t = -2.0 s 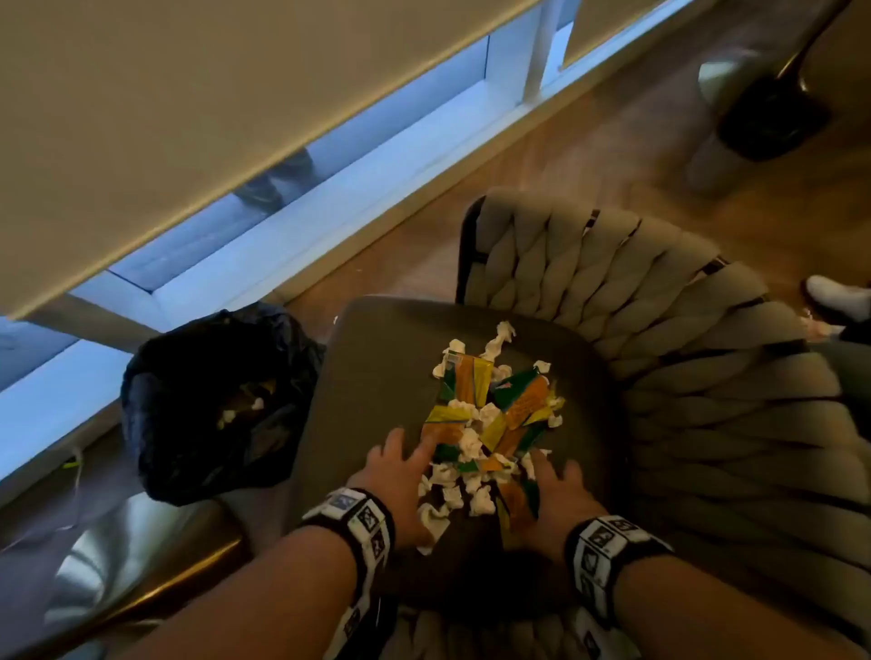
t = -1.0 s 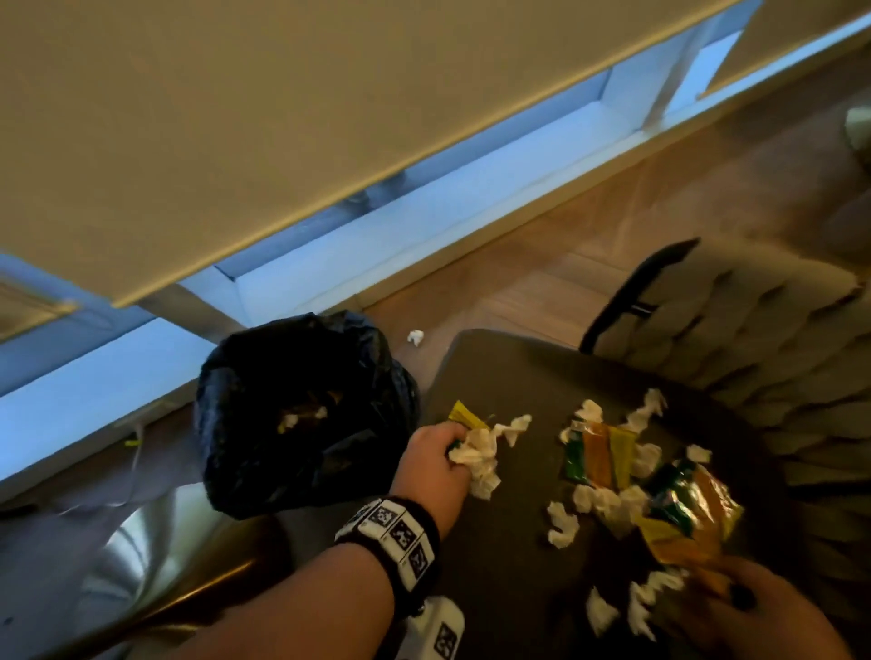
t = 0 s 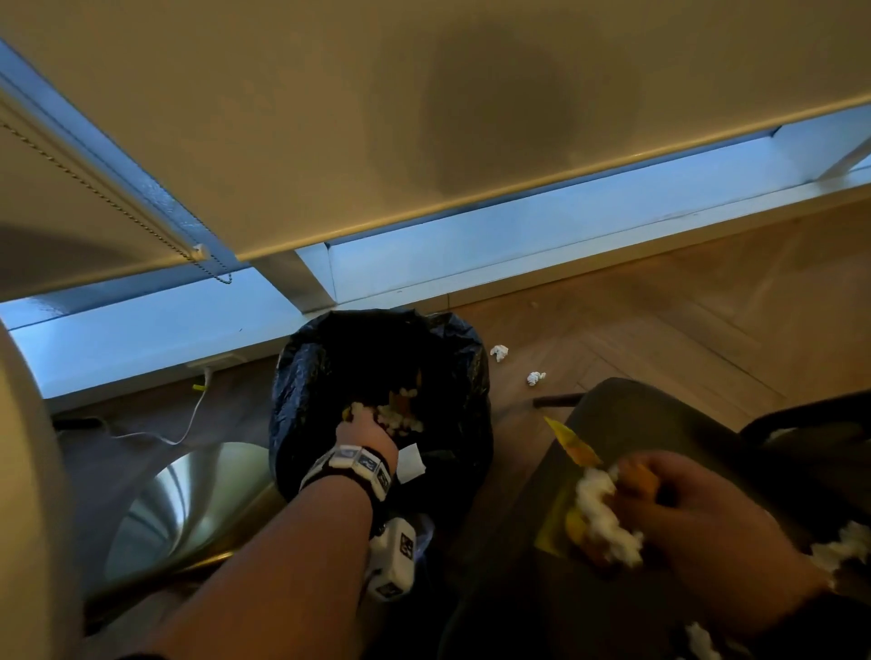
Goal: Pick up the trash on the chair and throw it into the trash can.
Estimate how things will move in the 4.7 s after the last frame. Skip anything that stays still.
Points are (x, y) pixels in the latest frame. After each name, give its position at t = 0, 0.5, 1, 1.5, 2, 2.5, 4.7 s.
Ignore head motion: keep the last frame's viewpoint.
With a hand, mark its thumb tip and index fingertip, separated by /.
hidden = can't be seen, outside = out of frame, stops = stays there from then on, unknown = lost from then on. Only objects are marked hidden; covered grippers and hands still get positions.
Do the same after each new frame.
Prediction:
bunch of orange wrappers and tissues: hidden (416, 398) (384, 417) stops
bunch of crumpled white tissues: (776, 657) (776, 657) (776, 657) (776, 657) (762, 631) (725, 617) (396, 406)

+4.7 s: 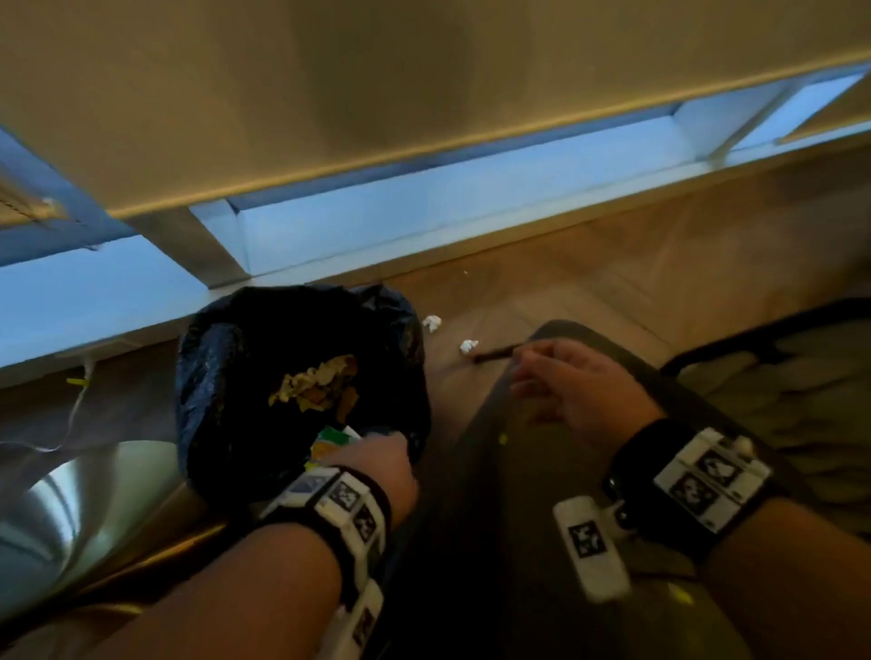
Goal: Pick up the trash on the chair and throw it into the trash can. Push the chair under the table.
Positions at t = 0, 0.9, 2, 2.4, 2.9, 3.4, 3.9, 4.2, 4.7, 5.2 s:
woven-back chair with dark seat: (640, 510) (640, 510) (640, 510) (640, 510) (640, 510) (640, 510) (640, 510) (640, 510) (624, 494) (560, 559)
green-orange-yellow wrapper with tissues: hidden (595, 441) (694, 517) (546, 447) (395, 391) (295, 375) stops
left hand: (406, 472)/(397, 456) (624, 598)/(621, 574) (508, 401)/(512, 400) (341, 404)/(329, 390) (364, 515)/(356, 514) (396, 495)/(391, 504) outside outside outside outside
right hand: (521, 356)/(513, 361) (629, 487)/(650, 438) (744, 571)/(732, 536) (571, 479)/(573, 465) (379, 397)/(389, 403) (424, 413)/(420, 404) outside outside outside outside

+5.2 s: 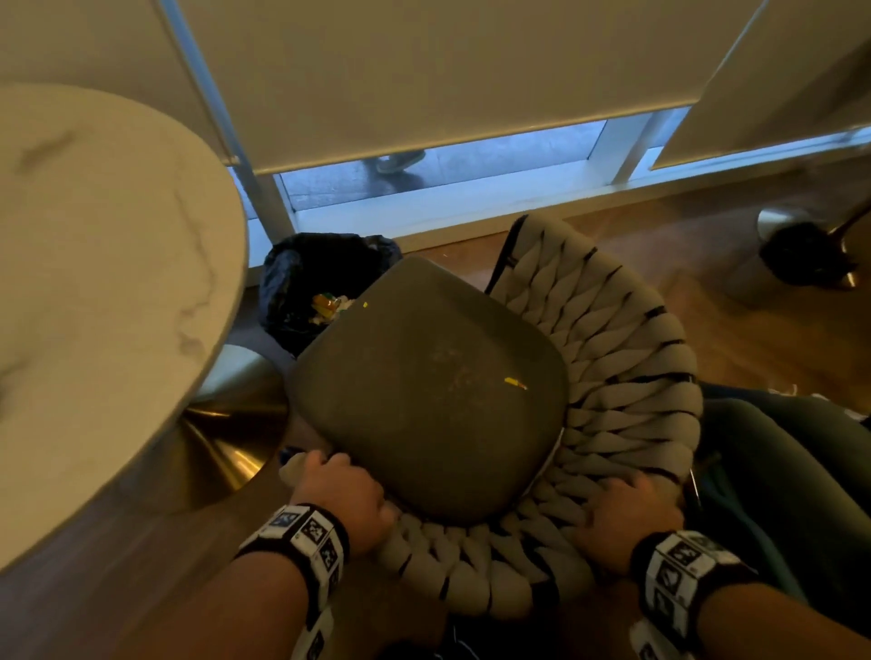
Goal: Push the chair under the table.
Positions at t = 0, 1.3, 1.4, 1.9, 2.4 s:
woven-back chair with dark seat: (490, 408) (442, 464) (437, 478) (357, 565) (327, 528)
left hand: (396, 502)/(366, 523) (274, 591)/(172, 556) (256, 625)/(148, 593) outside outside
right hand: (564, 529)/(584, 510) (540, 336)/(544, 321) (534, 350)/(542, 340) (435, 423)/(425, 404) (369, 370)/(364, 358)

